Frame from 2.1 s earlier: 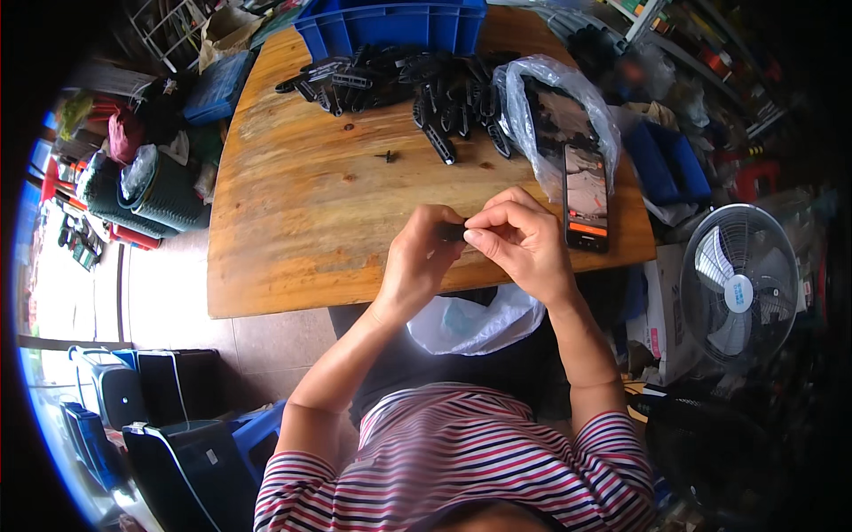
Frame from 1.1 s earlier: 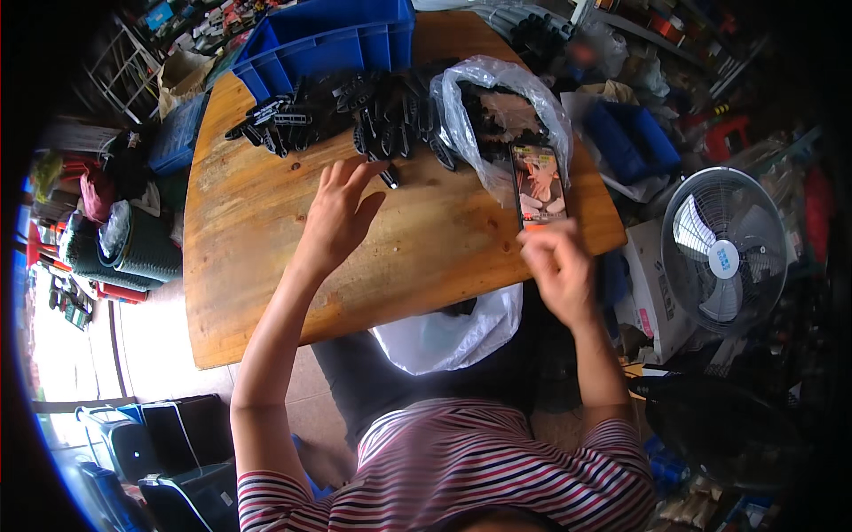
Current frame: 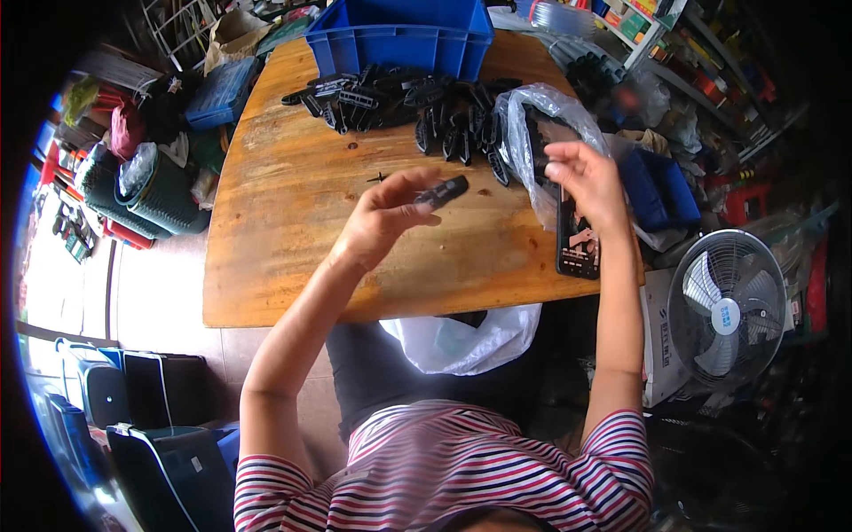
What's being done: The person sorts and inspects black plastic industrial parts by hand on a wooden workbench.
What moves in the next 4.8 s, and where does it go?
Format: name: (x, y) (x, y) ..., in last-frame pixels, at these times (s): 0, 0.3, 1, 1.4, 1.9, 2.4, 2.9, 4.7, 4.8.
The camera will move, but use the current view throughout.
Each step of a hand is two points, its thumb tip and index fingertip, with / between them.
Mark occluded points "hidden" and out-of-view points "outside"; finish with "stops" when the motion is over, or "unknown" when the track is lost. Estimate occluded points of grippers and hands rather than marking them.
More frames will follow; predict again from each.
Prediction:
black plastic clip: (441, 193) (470, 244) (465, 270) (491, 301) (470, 337) hidden hidden hidden hidden
black plastic clip: hidden hidden hidden hidden hidden hidden hidden (385, 237) (367, 249)
pile of black plastic clips: (397, 104) (397, 104) (397, 104) (397, 104) (397, 104) (431, 118) (388, 167) (398, 159) (398, 159)
small black plastic insert: (546, 165) (498, 233) hidden hidden hidden hidden hidden hidden hidden
small black plastic insert: hidden hidden hidden hidden hidden hidden hidden (507, 247) (476, 245)
left hand: (426, 209)/(432, 173) (459, 258)/(468, 228) (459, 269)/(469, 254) (484, 306)/(489, 293) (438, 273)/(454, 235) (347, 89)/(339, 82) (319, 133)/(325, 120) (401, 166)/(403, 151) (379, 244)/(377, 228)
right hand: (550, 169)/(548, 155) (514, 244)/(520, 231) (486, 279)/(481, 268) (498, 305)/(500, 283) (473, 359)/(480, 338) (435, 81)/(446, 73) (459, 66)/(465, 71) (513, 259)/(511, 244) (483, 258)/(482, 243)

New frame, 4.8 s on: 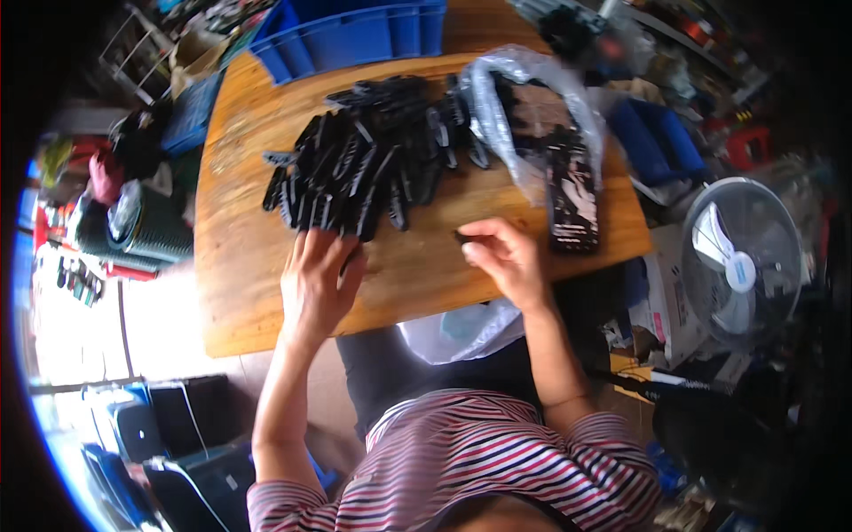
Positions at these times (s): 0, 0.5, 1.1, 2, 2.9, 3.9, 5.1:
black plastic clip: (349, 258) (353, 246) (431, 257) (444, 290) (466, 313) hidden hidden
black plastic clip: hidden hidden (369, 220) (369, 220) (369, 220) (392, 233) (427, 283)
small black plastic insert: (462, 237) (471, 237) (486, 246) hidden hidden hidden hidden
left hand: (359, 252)/(354, 236) (345, 262)/(343, 240) (407, 276)/(418, 243) (458, 301)/(444, 276) (466, 328)/(456, 315) (365, 235)/(387, 211) (440, 298)/(438, 271)
right hand: (471, 249)/(468, 233) (479, 249)/(478, 231) (495, 253)/(495, 240) (467, 296)/(468, 286) (470, 326)/(479, 298) (522, 122)/(523, 116) (453, 294)/(458, 285)

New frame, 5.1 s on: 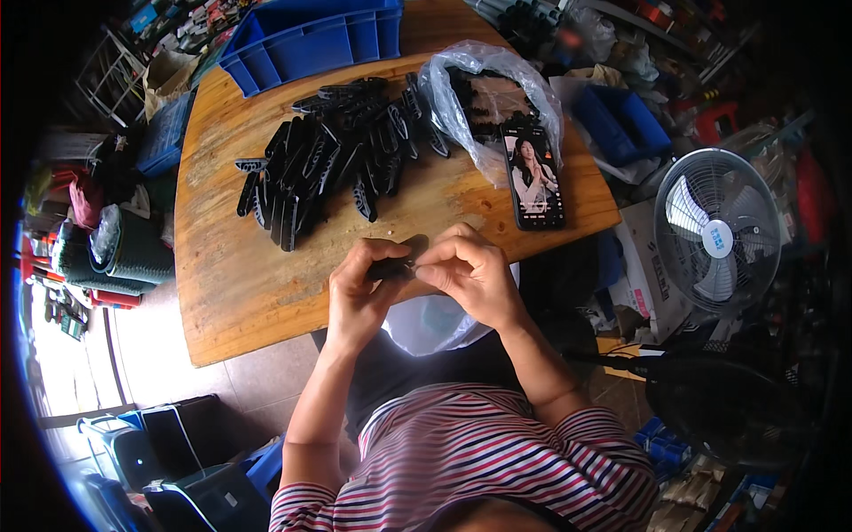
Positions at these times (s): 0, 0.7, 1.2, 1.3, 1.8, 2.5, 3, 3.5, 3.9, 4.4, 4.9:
black plastic clip: (394, 267) (413, 279) (454, 311) (457, 311) hidden hidden hidden hidden hidden hidden hidden
black plastic clip: (365, 199) (365, 199) (365, 199) (365, 199) (347, 200) (408, 229) (414, 246) (415, 260) (416, 264) (435, 279) (447, 294)
small black plastic insert: hidden hidden hidden hidden hidden (432, 223) (414, 258) hidden hidden hidden hidden
left hand: (409, 282)/(404, 255) (429, 287)/(422, 265) (448, 322)/(452, 293) (429, 292)/(438, 253) (347, 229)/(346, 212) (377, 232)/(407, 213) (387, 249)/(413, 230) (426, 281)/(427, 245) (425, 278)/(420, 250) (432, 289)/(432, 279) (318, 213)/(320, 195)
right hand: (420, 275)/(424, 265) (435, 278)/(440, 268) (458, 325)/(462, 308) (459, 328)/(467, 309) (500, 116)/(495, 110) (453, 221)/(439, 215) (436, 265)/(429, 257) (435, 262)/(433, 253) (439, 268)/(441, 260) (439, 290)/(437, 268) (459, 316)/(461, 298)

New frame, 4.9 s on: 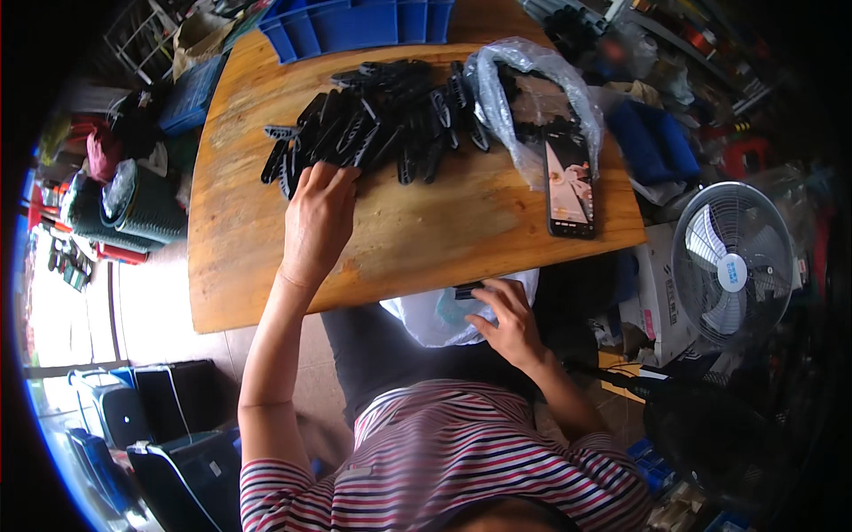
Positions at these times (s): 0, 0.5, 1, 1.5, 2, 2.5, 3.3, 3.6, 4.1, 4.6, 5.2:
black plastic clip: (327, 194) (336, 187) (346, 180) (436, 236) (445, 246) (441, 249) (475, 292) (466, 300) hidden hidden hidden
black plastic clip: hidden hidden hidden (317, 201) (317, 201) (317, 201) (317, 201) (331, 207) (355, 216) (423, 219) (462, 224)
small black plastic insert: hidden hidden hidden hidden hidden hidden hidden hidden hidden (531, 104) (492, 208)
left hand: (350, 189)/(355, 171) (360, 192)/(351, 166) (330, 174)/(350, 160) (428, 218)/(446, 212) (450, 266)/(457, 233) (445, 264)/(443, 241) (462, 301)/(466, 278) (332, 200)/(324, 185) (336, 213)/(347, 188) (400, 209)/(424, 198) (438, 212)/(460, 205)
right hand: (477, 313)/(483, 296) (517, 92)/(520, 84) (535, 92)/(539, 87) (451, 256)/(456, 240) (466, 260)/(464, 249) (459, 256)/(462, 247) (476, 309)/(487, 292) (477, 314)/(485, 299) (523, 106)/(523, 99) (531, 114)/(536, 105) (508, 215)/(509, 204)

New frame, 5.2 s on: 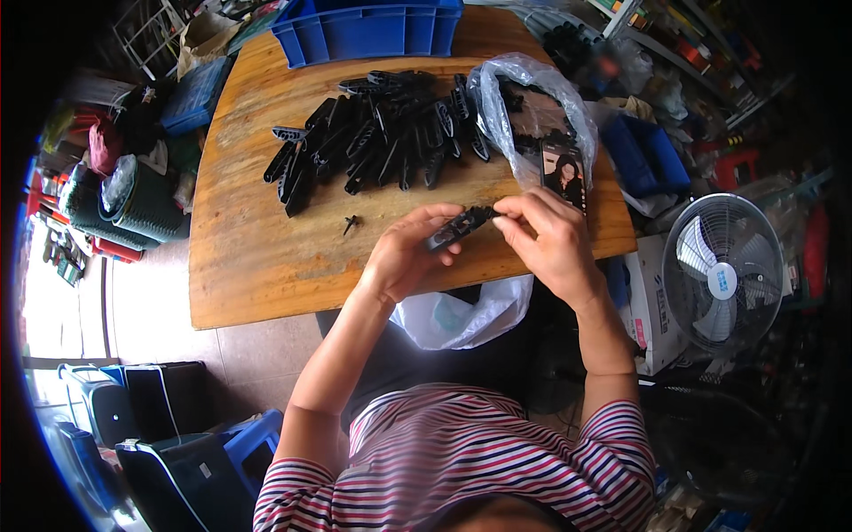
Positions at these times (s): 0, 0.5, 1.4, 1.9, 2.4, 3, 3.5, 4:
black plastic clip: (459, 227) (454, 238) (466, 290) hidden hidden hidden hidden hidden
black plastic clip: (300, 196) (300, 196) (300, 196) (298, 186) (296, 179) (439, 211) (449, 229) (434, 242)
small black plastic insert: hidden hidden hidden hidden hidden (511, 181) (454, 235) hidden
left hand: (435, 218)/(456, 211) (459, 243)/(461, 231) (444, 290)/(454, 263) (304, 208)/(307, 191) (292, 204)/(290, 187) (403, 217)/(426, 199) (420, 238)/(437, 219) (438, 261)/(434, 243)
right hand: (502, 220)/(504, 209) (484, 245)/(481, 235) (475, 307)/(481, 288) (519, 163)/(517, 157) (525, 114)/(525, 107) (526, 186)/(519, 176) (466, 238)/(460, 230) (452, 249)/(455, 232)

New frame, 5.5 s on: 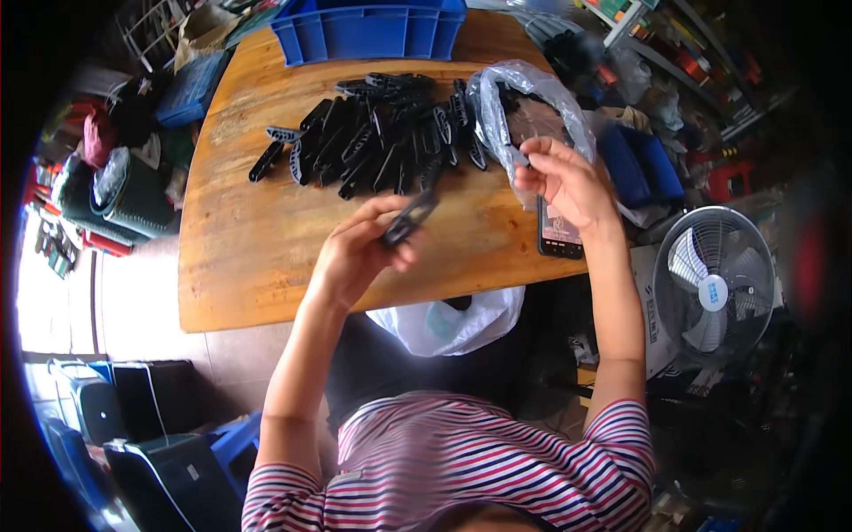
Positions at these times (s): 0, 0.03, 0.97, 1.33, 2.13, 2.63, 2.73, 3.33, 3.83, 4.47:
black plastic clip: (410, 218) (417, 219) (436, 247) (453, 291) hidden hidden hidden hidden hidden hidden
black plastic clip: (266, 161) (266, 161) (266, 161) (266, 161) (273, 155) (350, 207) (384, 209) (441, 250) (435, 266) (468, 298)
small black plastic insert: hidden hidden hidden hidden hidden (514, 114) (519, 132) (439, 251) hidden hidden
left hand: (372, 222)/(399, 203) (383, 221)/(410, 203) (442, 263)/(436, 233) (449, 304)/(452, 278) (267, 178)/(271, 162) (325, 219)/(343, 196) (357, 217)/(383, 197) (417, 246)/(430, 231) (445, 272)/(437, 243) (347, 239)/(357, 212)
right hand: (538, 152)/(526, 145) (536, 159)/(523, 153) (454, 255)/(456, 249) (462, 301)/(465, 277) (525, 104)/(521, 98) (520, 124)/(518, 113) (524, 143)/(521, 128) (450, 256)/(448, 246) (459, 258)/(464, 237) (472, 315)/(476, 295)

